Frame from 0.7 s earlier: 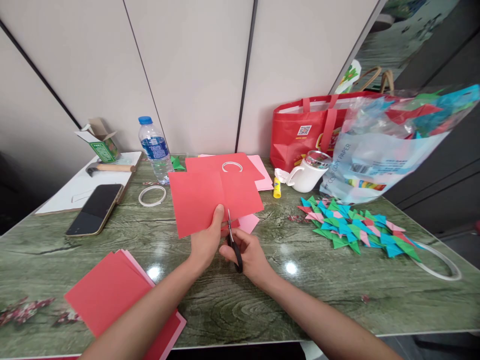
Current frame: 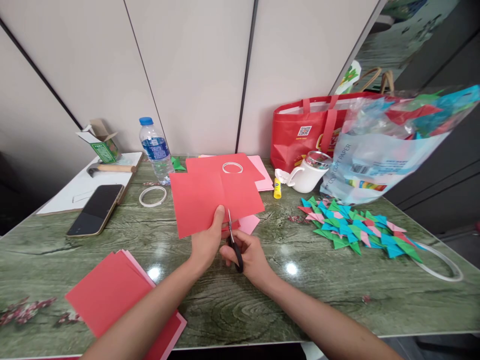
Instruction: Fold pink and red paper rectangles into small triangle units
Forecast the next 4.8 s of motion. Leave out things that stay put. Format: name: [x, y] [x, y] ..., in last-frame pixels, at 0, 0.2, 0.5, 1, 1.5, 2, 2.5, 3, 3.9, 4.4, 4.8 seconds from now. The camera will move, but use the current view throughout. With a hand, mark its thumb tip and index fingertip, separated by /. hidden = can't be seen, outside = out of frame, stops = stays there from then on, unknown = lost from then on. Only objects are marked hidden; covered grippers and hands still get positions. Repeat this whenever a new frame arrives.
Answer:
red paper sheet: [216, 201] [216, 201] [218, 202] [220, 203] [221, 203] [220, 204] [221, 204] [225, 208] stops
left hand: [220, 207]/[217, 208] [220, 208]/[220, 210] [222, 210]/[218, 208] [224, 210]/[222, 209] [224, 210]/[221, 209] [224, 210]/[222, 211] [223, 211]/[224, 214] [227, 214]/[224, 211] [227, 215]/[223, 212] [228, 214]/[227, 217] unknown
right hand: [218, 252]/[222, 246] [219, 251]/[221, 245] [218, 252]/[223, 237] [221, 249]/[225, 237] [219, 251]/[226, 238] [220, 250]/[224, 238] [220, 248]/[224, 241] [222, 247]/[233, 233] [222, 248]/[230, 237] stops

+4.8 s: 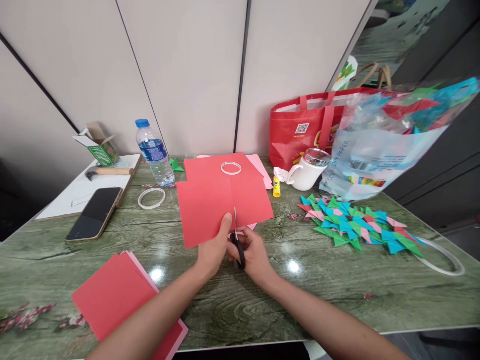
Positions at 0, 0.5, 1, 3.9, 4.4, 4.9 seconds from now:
red paper sheet: [225, 208] [225, 208] [225, 208] hidden hidden [215, 201]

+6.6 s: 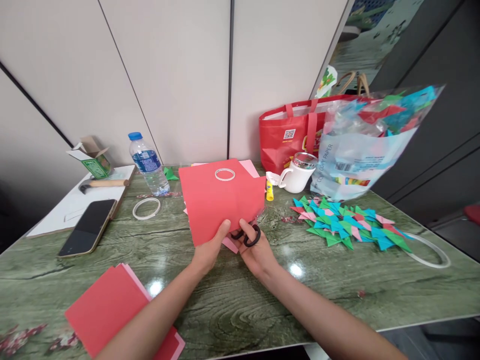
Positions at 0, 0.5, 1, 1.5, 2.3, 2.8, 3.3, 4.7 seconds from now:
black-handled scissors: [249, 231] [228, 248] stops
red paper sheet: [223, 206] [208, 198] [209, 203] [211, 206] [212, 205] [213, 204] [213, 204] hidden
left hand: [227, 221]/[222, 214] [211, 207]/[210, 200] [213, 214]/[212, 211] [216, 216]/[214, 218] [215, 215]/[214, 215] [216, 216]/[217, 217] [215, 216]/[213, 213] unknown
right hand: [241, 221]/[239, 220] [213, 260]/[219, 240] [216, 256]/[217, 245] [215, 257]/[219, 247] [215, 258]/[219, 245] [215, 257]/[220, 246] [215, 257]/[222, 249] [216, 255]/[221, 243]

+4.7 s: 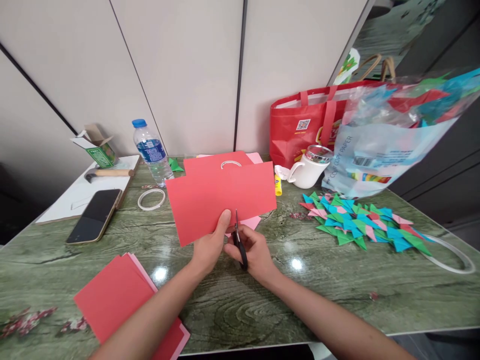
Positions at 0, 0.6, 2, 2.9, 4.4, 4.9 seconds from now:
right hand: [222, 250]/[228, 237] [223, 252]/[227, 237] [224, 248]/[238, 234] [224, 248]/[239, 236] stops

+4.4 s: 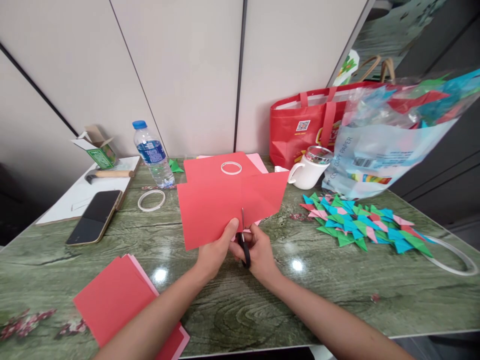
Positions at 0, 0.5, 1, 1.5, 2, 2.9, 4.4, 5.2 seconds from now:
black-handled scissors: [244, 242] [244, 241] [244, 241] [244, 237] [258, 226] [301, 235] [255, 199] [268, 191]
red paper sheet: [229, 208] [231, 207] [233, 208] [206, 203] [223, 206] [295, 205] stops
stack of folded red papers: hidden hidden hidden hidden hidden [219, 204] [227, 208] [209, 207]
red paper sheet: hidden hidden hidden hidden hidden hidden [234, 197] [242, 186]
left hand: [232, 221]/[232, 226] [231, 220]/[233, 226] [232, 221]/[232, 221] [228, 211]/[235, 206] [238, 219]/[235, 208] [229, 221]/[217, 201] [211, 212]/[215, 197] [225, 221]/[224, 211]
right hand: [225, 248]/[240, 239] [225, 246]/[242, 238] [225, 246]/[239, 238] [227, 242]/[236, 231] [242, 226]/[250, 217] [319, 250]/[303, 237] [243, 198]/[249, 197] [256, 190]/[263, 187]

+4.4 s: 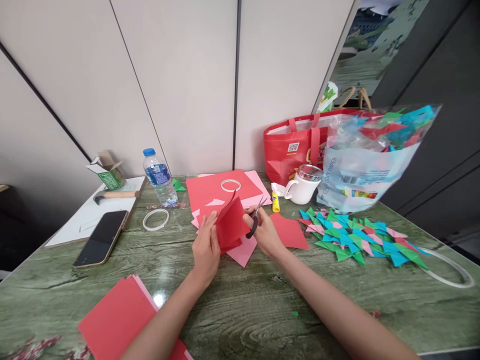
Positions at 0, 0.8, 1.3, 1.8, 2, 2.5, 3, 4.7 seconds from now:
black-handled scissors: [254, 217] [266, 208] [246, 230] [241, 242] [258, 230] [274, 218] [244, 245] [235, 258]
stack of folded red papers: [229, 226] [213, 225] [199, 226] stops
red paper sheet: [235, 215] [242, 205] [221, 217] [210, 218] [222, 217] [238, 211] [212, 215] [213, 220]
left hand: [215, 229]/[218, 216] [227, 238]/[227, 229] [241, 248]/[237, 227] [224, 226]/[221, 215] [225, 223]/[220, 219] [228, 227]/[230, 220] [216, 218]/[215, 215] [220, 223]/[220, 225]
right hand: [243, 217]/[249, 214] [255, 208]/[261, 205] [251, 229]/[238, 225] [246, 235]/[234, 237] [251, 229]/[248, 221] [264, 212]/[271, 212] [229, 242]/[237, 233] [223, 269]/[225, 258]

